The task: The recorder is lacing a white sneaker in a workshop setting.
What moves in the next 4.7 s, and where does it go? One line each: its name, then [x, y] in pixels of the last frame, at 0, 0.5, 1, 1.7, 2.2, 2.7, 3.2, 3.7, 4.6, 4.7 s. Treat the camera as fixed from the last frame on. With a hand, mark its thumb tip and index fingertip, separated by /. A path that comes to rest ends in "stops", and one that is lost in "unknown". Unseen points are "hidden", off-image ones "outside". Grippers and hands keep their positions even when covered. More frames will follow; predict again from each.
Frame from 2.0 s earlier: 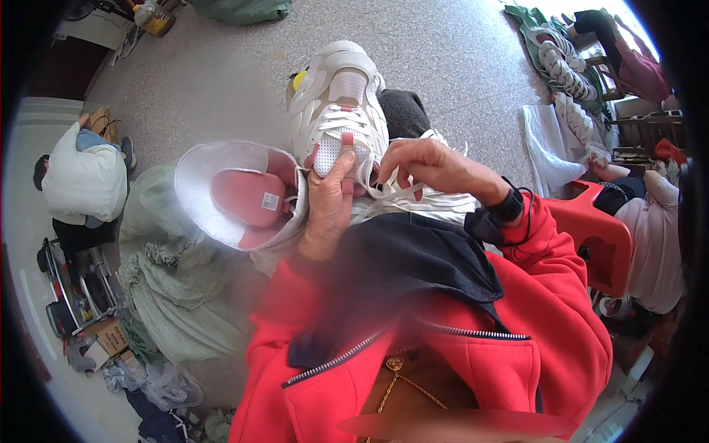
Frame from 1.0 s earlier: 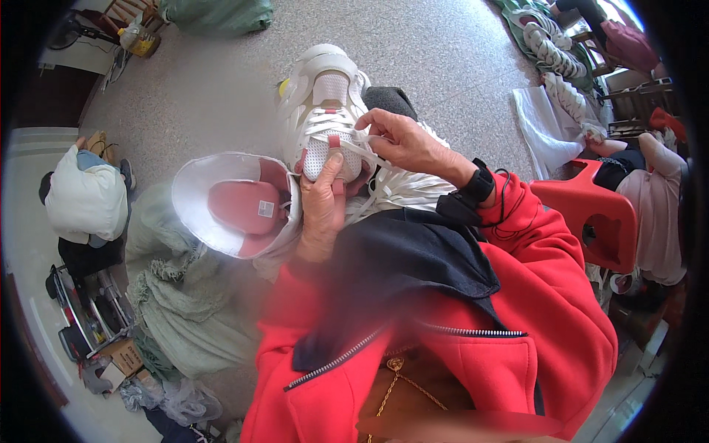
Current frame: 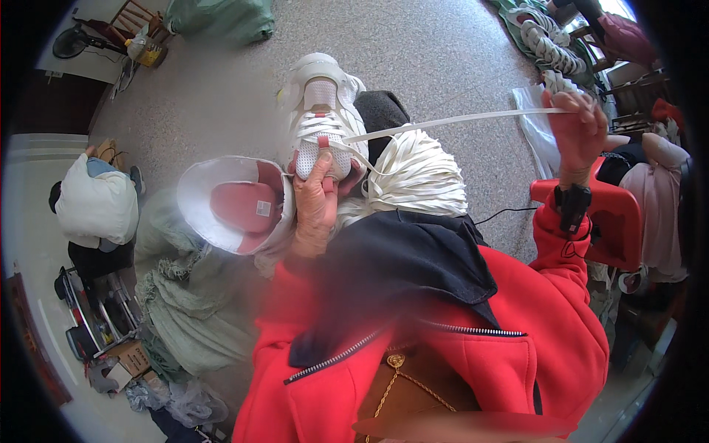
white sneaker with pink trim: [322, 120] [319, 120] [316, 118] [311, 118] [313, 117] [311, 117] [311, 117] [307, 120] [322, 118] [323, 119]
flat white shoelace: [357, 137] [354, 136] [333, 134] [328, 134] [330, 133] [322, 130] [312, 129] [299, 135] [315, 138] [316, 139]
left hand: [328, 157]/[310, 138] [329, 155]/[314, 138] [329, 155]/[318, 139] [325, 155]/[321, 137] [330, 157]/[320, 137] [331, 155]/[321, 137] [333, 151]/[325, 140] [337, 161]/[330, 151] [186, 178]/[178, 171] [216, 172]/[209, 164]
right hand: [598, 106]/[597, 130] [602, 56]/[594, 65] [358, 139]/[355, 142] [348, 142]/[341, 137] [342, 141]/[345, 142] [342, 144]/[339, 139] [323, 146]/[326, 136] [298, 133]/[304, 126] [354, 152]/[357, 136] [353, 153]/[357, 140]

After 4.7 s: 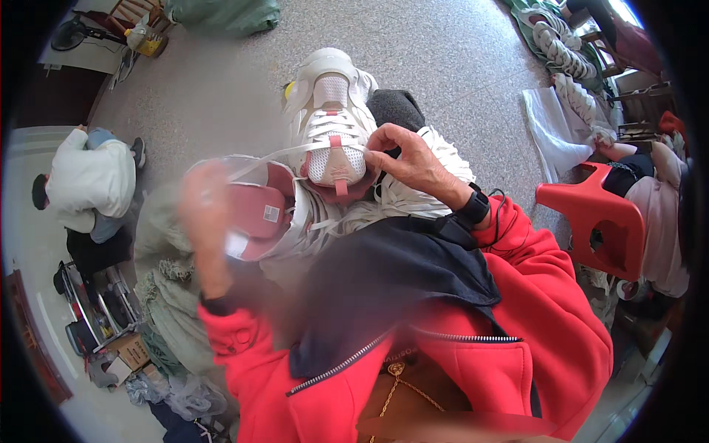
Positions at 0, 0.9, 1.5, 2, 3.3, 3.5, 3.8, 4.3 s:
left hand: [219, 176]/[211, 167] [217, 162]/[221, 154] [127, 181]/[126, 181] [300, 144]/[301, 147] [362, 180]/[351, 167] [363, 166]/[357, 153] [360, 158]/[361, 145] [356, 146]/[362, 140]
right hand: [367, 158]/[371, 143] [392, 162]/[388, 171] [538, 88]/[528, 107] [553, 82]/[541, 73] [373, 143]/[377, 141] [374, 143]/[379, 141] [371, 144]/[371, 139] [373, 158]/[378, 141]

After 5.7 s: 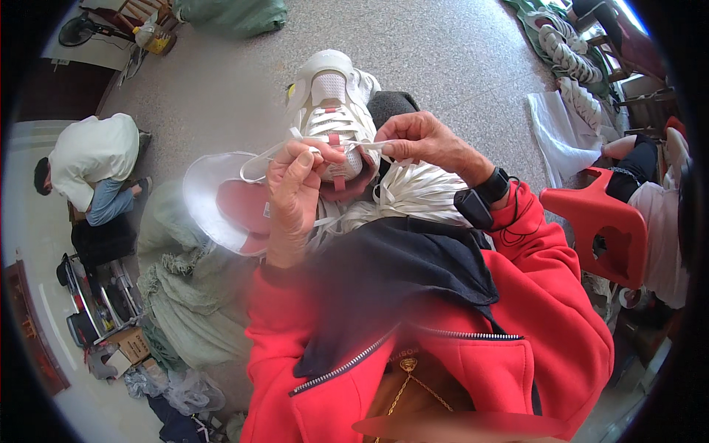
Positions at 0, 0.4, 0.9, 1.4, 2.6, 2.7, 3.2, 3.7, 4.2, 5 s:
flat white shoelace: [335, 137] [334, 136] [335, 136] [332, 142] [317, 137] [318, 137] [315, 133] [318, 133] [336, 144] [321, 137]
left hand: [306, 156]/[315, 162] [304, 160]/[313, 167] [301, 144]/[313, 154] [234, 263]/[241, 275] [317, 158]/[303, 144] [315, 156]/[302, 142] [304, 154]/[299, 142] [306, 155]/[304, 154] [306, 162]/[297, 156] [296, 136]/[296, 142]
right hand: [383, 150]/[377, 153] [390, 126]/[392, 126] [361, 162]/[372, 153] [369, 153]/[370, 138] [347, 155]/[336, 145] [342, 158]/[330, 142] [336, 182]/[317, 142] [324, 157]/[327, 150] [456, 159]/[459, 158] [345, 155]/[341, 142]

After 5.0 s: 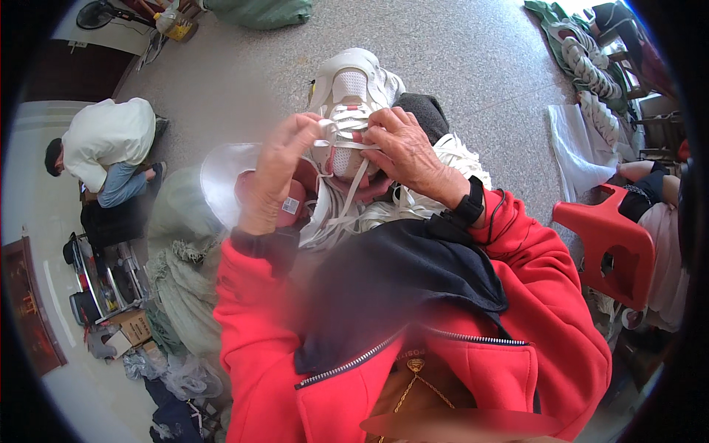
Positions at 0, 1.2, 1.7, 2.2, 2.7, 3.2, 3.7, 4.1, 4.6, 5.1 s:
flat white shoelace: [347, 135] [364, 134] [360, 151] [354, 149] [364, 147] [351, 148] stops
left hand: [322, 133]/[321, 139] [368, 160]/[366, 149] [332, 160]/[343, 151] [247, 196]/[247, 171] [362, 157]/[362, 146] [336, 170]/[336, 161] [338, 177]/[337, 171] [337, 176]/[335, 169] [330, 168]/[326, 147] [330, 166]/[323, 145]
right hand: [369, 155]/[366, 141] [400, 209]/[401, 206] [402, 192]/[396, 189] [426, 184]/[422, 183] [413, 211]/[409, 209] [407, 223]/[406, 219] [407, 220]/[408, 217] [403, 222]/[406, 219] [403, 224]/[405, 221] [412, 213]/[413, 210]

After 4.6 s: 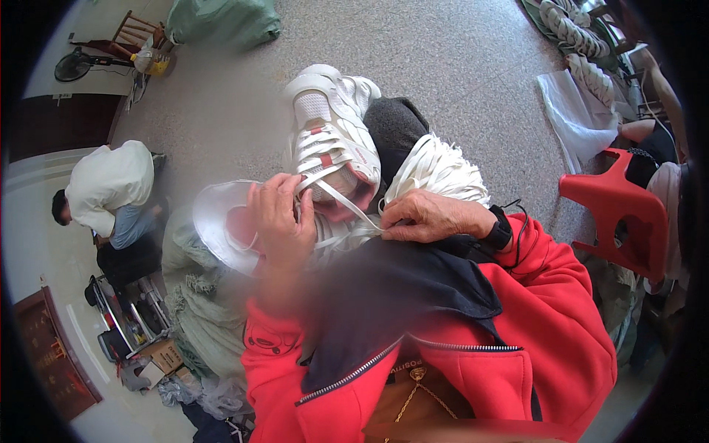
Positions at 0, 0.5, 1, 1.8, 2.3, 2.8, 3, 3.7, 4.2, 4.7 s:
flat white shoelace: [319, 171] [321, 171] [333, 164] [327, 162] [329, 176] [327, 170] [331, 161] [326, 160] [329, 165] [269, 208]
left hand: [307, 195]/[297, 177] [308, 192]/[296, 173] [341, 224]/[338, 216] [350, 236]/[322, 205] [317, 191]/[332, 168] [310, 181]/[329, 161] stops
right hand: [389, 238]/[392, 233] [396, 225]/[399, 221] [407, 203]/[408, 201] [357, 151]/[349, 145] [315, 160]/[300, 155] [329, 159]/[335, 156] [343, 150]/[354, 151] [311, 172]/[329, 162] [331, 167]/[359, 175] [300, 89]/[318, 144]

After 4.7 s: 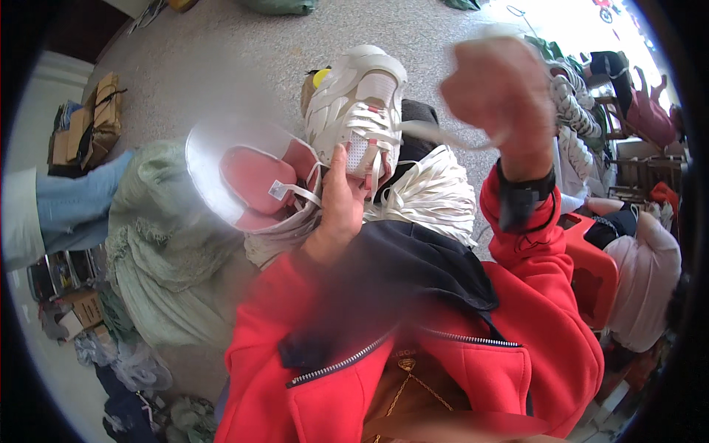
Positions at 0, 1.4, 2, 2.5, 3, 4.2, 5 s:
flat white shoelace: [381, 131] [368, 130] [375, 127] [393, 135] [399, 134] [396, 144] [378, 142]
left hand: [338, 147]/[358, 137] [377, 158]/[367, 138] [381, 163]/[374, 146] [368, 156]/[372, 144] [362, 155]/[367, 145] [362, 152]/[364, 139] [359, 152]/[362, 140]
right hand: [502, 58]/[465, 97] [395, 145]/[391, 136] [412, 142]/[407, 149] [446, 158]/[439, 169] [486, 146]/[475, 155] [485, 157]/[481, 169] [462, 137]/[467, 152]

